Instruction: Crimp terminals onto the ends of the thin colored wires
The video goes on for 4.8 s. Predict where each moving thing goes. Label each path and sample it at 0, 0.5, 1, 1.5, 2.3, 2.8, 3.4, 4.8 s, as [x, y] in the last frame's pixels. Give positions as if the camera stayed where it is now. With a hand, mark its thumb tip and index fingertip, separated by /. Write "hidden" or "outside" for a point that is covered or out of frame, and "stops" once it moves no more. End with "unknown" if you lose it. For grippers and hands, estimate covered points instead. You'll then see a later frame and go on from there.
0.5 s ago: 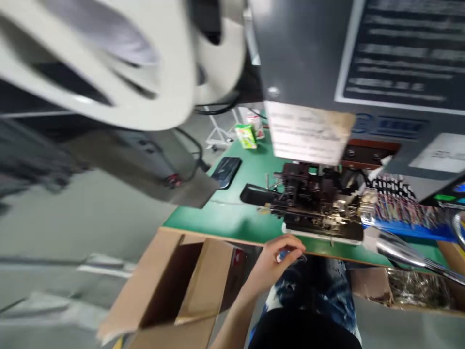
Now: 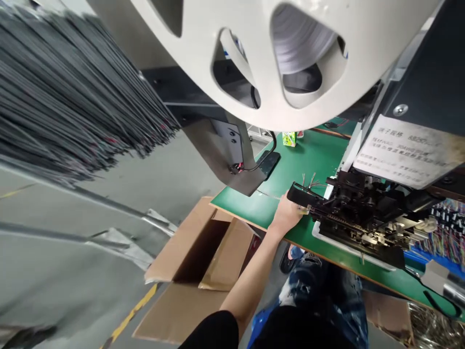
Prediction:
colored wire bundle with black sleeve: hidden hidden [272, 195] [242, 238] [365, 281] [365, 287] [367, 285] [357, 273]

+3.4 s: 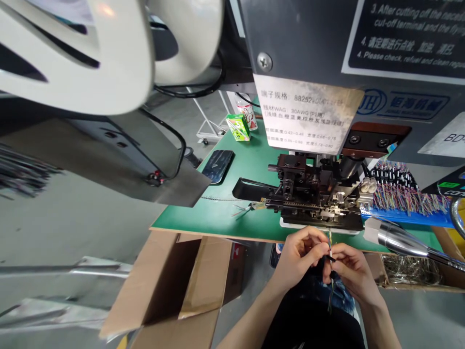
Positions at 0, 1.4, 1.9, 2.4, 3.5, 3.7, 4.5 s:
colored wire bundle with black sleeve: [331, 260] [324, 251] [323, 251] [321, 252] [323, 249] [328, 247] [324, 253]
left hand: [336, 243]/[325, 247] [327, 245]/[320, 250] [327, 240]/[318, 247] [319, 244]/[318, 251] [325, 245]/[320, 251] [329, 258]/[325, 247] [334, 268]/[326, 260]
right hand: [331, 265]/[324, 257] [318, 253]/[325, 261] [320, 251]/[328, 264] [325, 252]/[323, 262] [324, 252]/[322, 256] [327, 251]/[326, 249] [328, 235]/[327, 238]

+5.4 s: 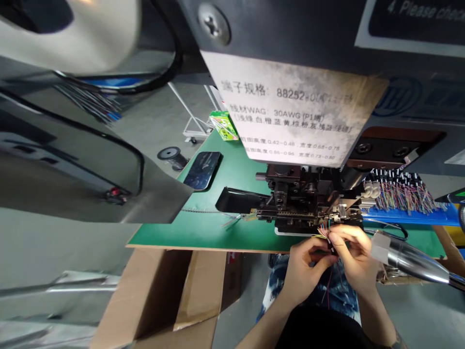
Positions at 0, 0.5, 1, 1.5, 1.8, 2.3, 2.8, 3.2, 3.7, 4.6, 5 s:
colored wire bundle with black sleeve: [331, 246] [330, 247] [329, 246] [330, 252] [330, 257] [331, 249] [330, 249] [329, 251] [331, 249] [328, 258] [332, 249]
left hand: [346, 262]/[332, 254] [346, 264]/[332, 256] [346, 264]/[331, 255] [346, 275]/[330, 264] [345, 282]/[329, 272] [346, 266]/[331, 262] [346, 268]/[331, 261] [343, 270]/[330, 263] [344, 262]/[333, 261] [341, 276]/[330, 269] [344, 261]/[334, 261]
right hand: [328, 237]/[325, 232] [328, 235]/[325, 232] [326, 232]/[322, 229] [328, 238]/[327, 239] [329, 242]/[327, 240] [329, 233]/[325, 230] [326, 230]/[322, 227] [327, 234]/[322, 231] [330, 234]/[326, 230] [327, 240]/[324, 243] [328, 233]/[323, 228]

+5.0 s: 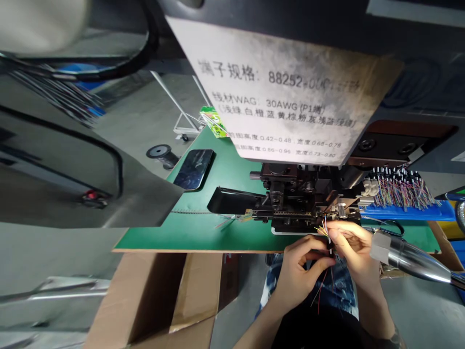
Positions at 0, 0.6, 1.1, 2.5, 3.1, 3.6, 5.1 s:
colored wire bundle with black sleeve: [331, 248] [330, 247] [328, 255] [329, 249] [327, 252] [329, 250] [327, 258]
left hand: [343, 261]/[333, 260] [342, 258]/[332, 259] [341, 273]/[326, 268] [340, 258]/[329, 261] [338, 269]/[328, 265] [340, 263]/[328, 264] [334, 270]/[330, 269]
right hand: [326, 232]/[321, 227] [326, 229]/[320, 225] [326, 237]/[325, 236] [326, 231]/[322, 226] [327, 234]/[322, 233] [328, 234]/[325, 230] [330, 258]/[326, 255]

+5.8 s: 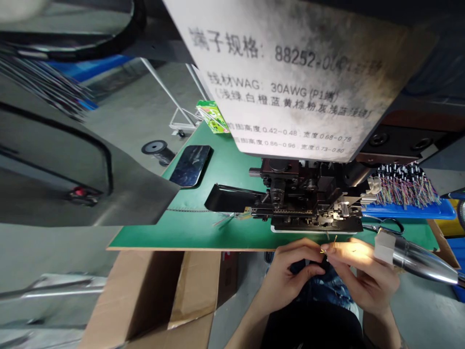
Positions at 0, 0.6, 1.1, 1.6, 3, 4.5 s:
colored wire bundle with black sleeve: [324, 260] [323, 255] [325, 243] stops
left hand: [331, 270]/[327, 270] [331, 266]/[322, 269] [323, 246]/[323, 252] [317, 241]/[323, 249] [313, 241]/[323, 244] [321, 245]/[324, 248]
right hand: [331, 259]/[331, 254] [326, 241]/[327, 242] [329, 229]/[325, 230] [324, 232]/[325, 232] [322, 231]/[320, 229] [326, 225]/[321, 223]

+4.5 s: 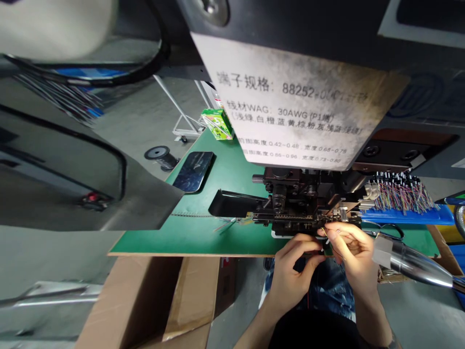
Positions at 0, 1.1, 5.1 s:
left hand: [321, 250]/[324, 254] [317, 257]/[320, 257] [239, 249]/[243, 250]
right hand: [326, 230]/[321, 228] [324, 233]/[321, 228] [323, 294]/[315, 292]

